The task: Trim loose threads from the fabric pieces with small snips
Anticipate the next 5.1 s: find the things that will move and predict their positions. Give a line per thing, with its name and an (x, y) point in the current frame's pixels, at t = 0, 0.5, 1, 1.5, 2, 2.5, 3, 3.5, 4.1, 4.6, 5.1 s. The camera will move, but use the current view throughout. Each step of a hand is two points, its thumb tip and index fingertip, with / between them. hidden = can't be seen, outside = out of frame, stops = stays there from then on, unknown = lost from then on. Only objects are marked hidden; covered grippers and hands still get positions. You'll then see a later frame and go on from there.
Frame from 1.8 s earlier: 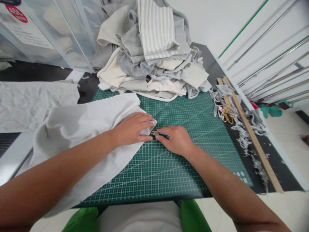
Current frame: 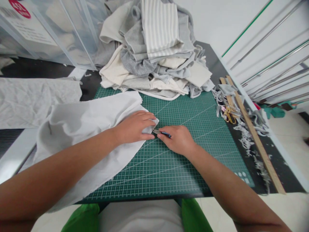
small blue thread snips: (162, 133) (161, 133) (162, 134) (161, 135) (160, 134) (161, 135) (161, 135) (159, 135) (161, 134) (167, 122) (169, 120)
smooth pale gray fabric piece: (90, 142) (90, 141) (90, 142) (90, 142) (90, 142) (90, 142) (90, 142) (90, 142) (90, 142) (92, 141) (105, 148)
left hand: (153, 138)/(156, 126) (153, 138)/(156, 126) (153, 138)/(156, 127) (147, 134)/(157, 127) (148, 133)/(156, 127) (148, 134)/(156, 127) (147, 134)/(156, 126) (148, 134)/(156, 127) (148, 134)/(156, 126) (151, 129)/(157, 118) (159, 117)/(156, 106)
right hand: (158, 134)/(159, 134) (158, 133)/(158, 134) (158, 135)/(158, 133) (157, 136)/(158, 135) (157, 135)/(158, 135) (158, 136)/(158, 135) (157, 137)/(158, 136) (156, 136)/(157, 136) (157, 135)/(157, 135) (164, 124)/(163, 121) (167, 121)/(165, 120)

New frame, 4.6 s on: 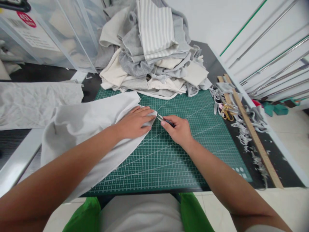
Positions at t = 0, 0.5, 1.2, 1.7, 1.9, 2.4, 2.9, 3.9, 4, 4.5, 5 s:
small blue thread snips: (165, 120) (167, 118) (152, 140) (159, 130) (168, 118) (168, 112) (167, 110) (166, 110) stops
smooth pale gray fabric piece: (94, 139) (106, 146) (109, 145) (106, 145) (106, 146) (110, 144) (114, 139) (109, 141) (108, 142) (110, 144) (111, 145)
left hand: (150, 127)/(155, 117) (157, 115)/(154, 105) (120, 117)/(122, 106) (115, 112)/(109, 105) (139, 121)/(139, 110) (153, 119)/(156, 107) (153, 120)/(156, 109) stops
right hand: (162, 122)/(161, 119) (164, 120)/(163, 118) (147, 144)/(149, 132) (152, 134)/(154, 122) (161, 121)/(164, 117) (163, 112)/(167, 111) (162, 112)/(167, 110) (163, 111)/(164, 109) stops

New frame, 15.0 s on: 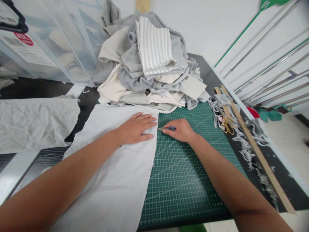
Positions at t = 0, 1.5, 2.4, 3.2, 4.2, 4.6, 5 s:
small blue thread snips: (167, 128) (166, 129) (166, 126) (166, 124) (161, 132) stops
smooth pale gray fabric piece: (104, 165) (105, 165) (103, 167) (101, 167) (99, 167) stops
left hand: (153, 137)/(157, 125) (152, 137)/(157, 124) (153, 136)/(157, 124) (149, 133)/(150, 120) (149, 139)/(152, 129) stops
right hand: (162, 131)/(162, 129) (162, 132)/(162, 129) (162, 128)/(162, 125) (161, 125)/(163, 125) (158, 135)/(158, 132) stops

